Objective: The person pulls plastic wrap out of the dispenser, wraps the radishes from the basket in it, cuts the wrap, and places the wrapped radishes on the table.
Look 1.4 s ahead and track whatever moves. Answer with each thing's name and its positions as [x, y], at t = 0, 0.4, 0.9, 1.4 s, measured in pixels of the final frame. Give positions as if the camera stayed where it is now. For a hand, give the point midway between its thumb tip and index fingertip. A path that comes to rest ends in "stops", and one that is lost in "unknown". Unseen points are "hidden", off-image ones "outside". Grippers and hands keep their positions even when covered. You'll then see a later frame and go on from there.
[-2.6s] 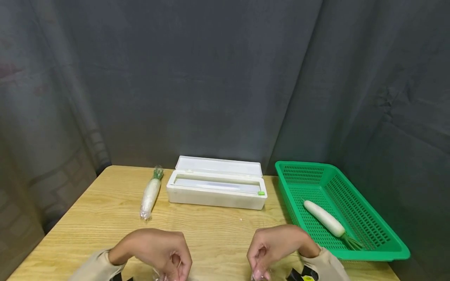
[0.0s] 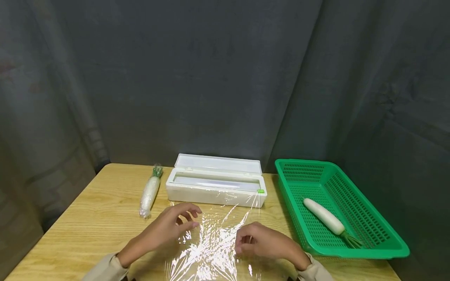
left hand: [201, 222] [193, 204] [183, 190] [176, 183]
right hand: [240, 255] [247, 230] [257, 216] [267, 209]

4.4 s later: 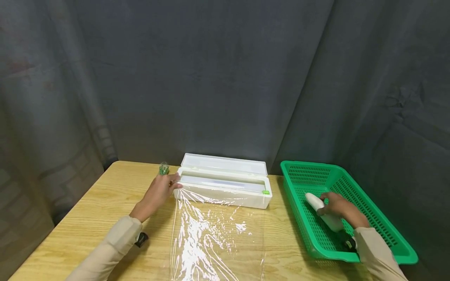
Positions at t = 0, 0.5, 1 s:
white radish with green stem: [328, 215] [318, 198] [310, 186]
right hand: [324, 208] [316, 194] [308, 186]

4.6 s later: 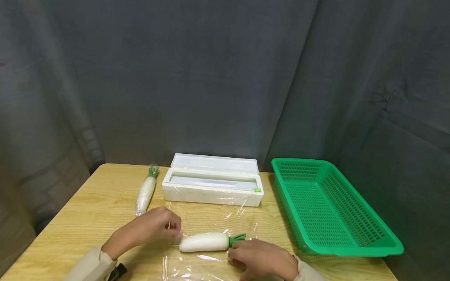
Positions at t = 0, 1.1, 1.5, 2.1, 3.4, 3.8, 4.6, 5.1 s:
clear plastic wrap sheet: [210, 227] [211, 228] [213, 222] [211, 223] [212, 226] [212, 224] [211, 219] [212, 218]
white radish with green stem: [209, 242] [209, 242] [209, 242] [209, 242] [211, 238] [210, 234] [210, 230] [212, 227]
left hand: [181, 239] outside [172, 249] [176, 217] [199, 244] [200, 243] [205, 233] [203, 232]
right hand: [242, 279] [256, 266] [256, 242] [252, 223] [226, 246] [223, 241] [220, 236] [234, 229]

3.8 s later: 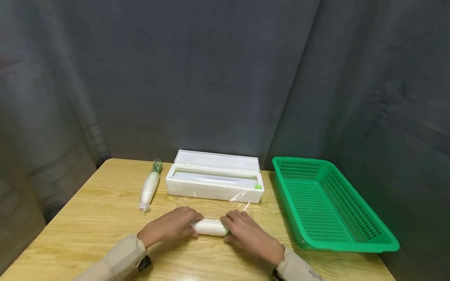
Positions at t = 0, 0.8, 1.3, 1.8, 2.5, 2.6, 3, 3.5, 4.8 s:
clear plastic wrap sheet: [214, 213] [213, 209] [214, 208] [215, 208] [213, 206] stops
white radish with green stem: [212, 227] [212, 223] [213, 221] [213, 219] [212, 217] stops
left hand: [201, 236] [206, 227] [205, 226] [205, 224] [206, 222] stops
right hand: [224, 235] [221, 230] [235, 223] [233, 227] [225, 218] [226, 217] [225, 217] [227, 216] [222, 218]

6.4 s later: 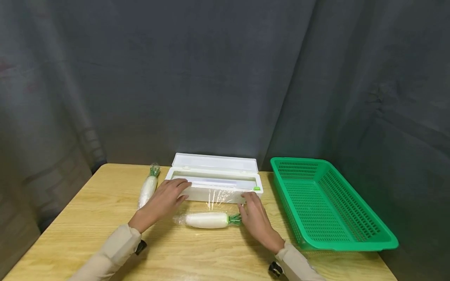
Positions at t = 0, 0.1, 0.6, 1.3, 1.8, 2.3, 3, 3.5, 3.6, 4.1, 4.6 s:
left hand: [191, 191] [190, 191] [190, 191] [189, 189] [189, 189] [191, 191] [208, 187] [243, 189] [247, 189] [261, 190] [258, 191]
right hand: [243, 202] [239, 203] [255, 195] [255, 193] [251, 192] [262, 190] [257, 190] stops

